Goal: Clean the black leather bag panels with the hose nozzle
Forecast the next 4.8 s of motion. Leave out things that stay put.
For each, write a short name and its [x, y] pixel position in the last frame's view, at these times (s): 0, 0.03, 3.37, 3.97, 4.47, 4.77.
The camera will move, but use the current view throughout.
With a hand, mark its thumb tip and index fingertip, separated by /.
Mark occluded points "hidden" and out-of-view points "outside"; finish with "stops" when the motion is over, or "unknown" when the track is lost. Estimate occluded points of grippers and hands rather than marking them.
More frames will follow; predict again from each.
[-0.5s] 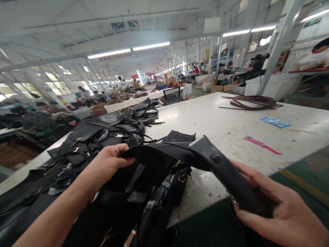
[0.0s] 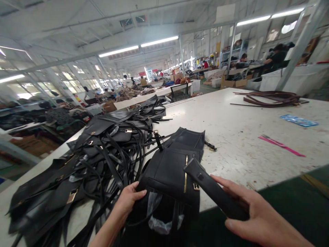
black hose nozzle: [215, 191] [212, 193] [170, 166] [201, 155] [213, 188] [209, 200]
black leather bag panel with gold zipper: [167, 182] [166, 184] hidden [85, 147] [99, 166] [99, 166]
right hand: [233, 223]/[211, 177] [229, 223]/[207, 178] [169, 173]/[167, 157] [203, 166]/[202, 147] [228, 209]/[209, 179] [228, 223]/[205, 191]

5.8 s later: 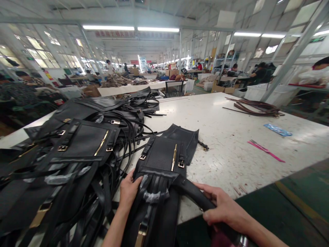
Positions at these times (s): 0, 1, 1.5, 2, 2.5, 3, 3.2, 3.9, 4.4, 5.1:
black hose nozzle: [197, 196] [206, 209] [202, 189] [218, 224] [225, 239] [188, 205] [165, 189] [208, 193] [236, 220] [203, 224]
black leather bag panel with gold zipper: [158, 178] [162, 186] [164, 190] [168, 192] [165, 196] [164, 199] [164, 200] [163, 189] [171, 188] [193, 185]
left hand: [142, 176]/[137, 167] [145, 181]/[140, 169] [147, 185]/[141, 171] [166, 222]/[165, 204] [162, 226]/[166, 223] [166, 236]/[169, 230] [166, 237]/[169, 228] [167, 226]/[171, 208] [171, 213]/[185, 208] [167, 205]/[174, 176]
right hand: [206, 217]/[191, 184] [222, 236]/[202, 195] [211, 208]/[198, 178] outside/[211, 210] outside/[215, 224] [196, 223]/[178, 189] [166, 203]/[155, 180] [217, 213]/[202, 178] outside/[232, 204] outside/[209, 215]

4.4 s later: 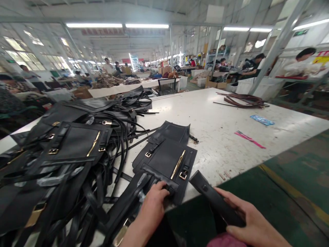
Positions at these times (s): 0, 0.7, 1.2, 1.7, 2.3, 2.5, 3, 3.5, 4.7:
black hose nozzle: [215, 200] [178, 203] [193, 169] [194, 183] [232, 212] [217, 218] [216, 217] [235, 189] [215, 164]
black leather bag panel with gold zipper: [157, 178] [155, 167] [154, 169] [153, 167] [166, 176] [166, 176] [162, 174] [154, 181] [157, 191]
left hand: [159, 202]/[173, 196] [149, 191]/[156, 166] [145, 181]/[147, 162] [146, 178]/[153, 162] [177, 199]/[189, 189] [180, 197]/[191, 190] [173, 197]/[187, 186] [170, 192]/[171, 192] [185, 196]/[187, 179]
right hand: [233, 231]/[212, 188] outside/[182, 195] [203, 203]/[192, 158] [212, 221]/[196, 174] [245, 245]/[225, 201] outside/[210, 207] outside/[212, 205] [245, 210]/[229, 176] [213, 171]/[206, 152]

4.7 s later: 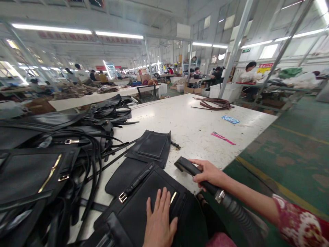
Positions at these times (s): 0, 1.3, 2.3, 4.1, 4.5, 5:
black hose nozzle: [195, 172] [174, 182] [172, 160] [224, 175] [209, 184] [210, 184]
black leather bag panel with gold zipper: [139, 220] [140, 220] [139, 219] hidden [141, 200] [141, 202]
left hand: [170, 216]/[171, 194] [139, 189]/[138, 183] [126, 207]/[118, 204] unknown
right hand: [194, 181]/[187, 161] [175, 191]/[165, 170] [170, 164]/[169, 152] [230, 190]/[217, 165] [211, 193]/[195, 177] [212, 191]/[198, 173]

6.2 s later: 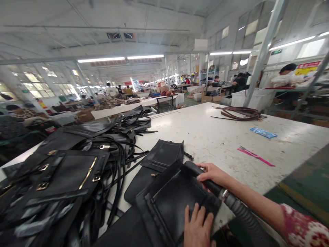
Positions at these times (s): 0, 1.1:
black hose nozzle: [202, 176] [143, 202]
black leather bag panel with gold zipper: [159, 216] [157, 232]
left hand: [218, 242]/[213, 216] outside/[159, 240]
right hand: [198, 177]/[191, 166] [142, 210]/[141, 190]

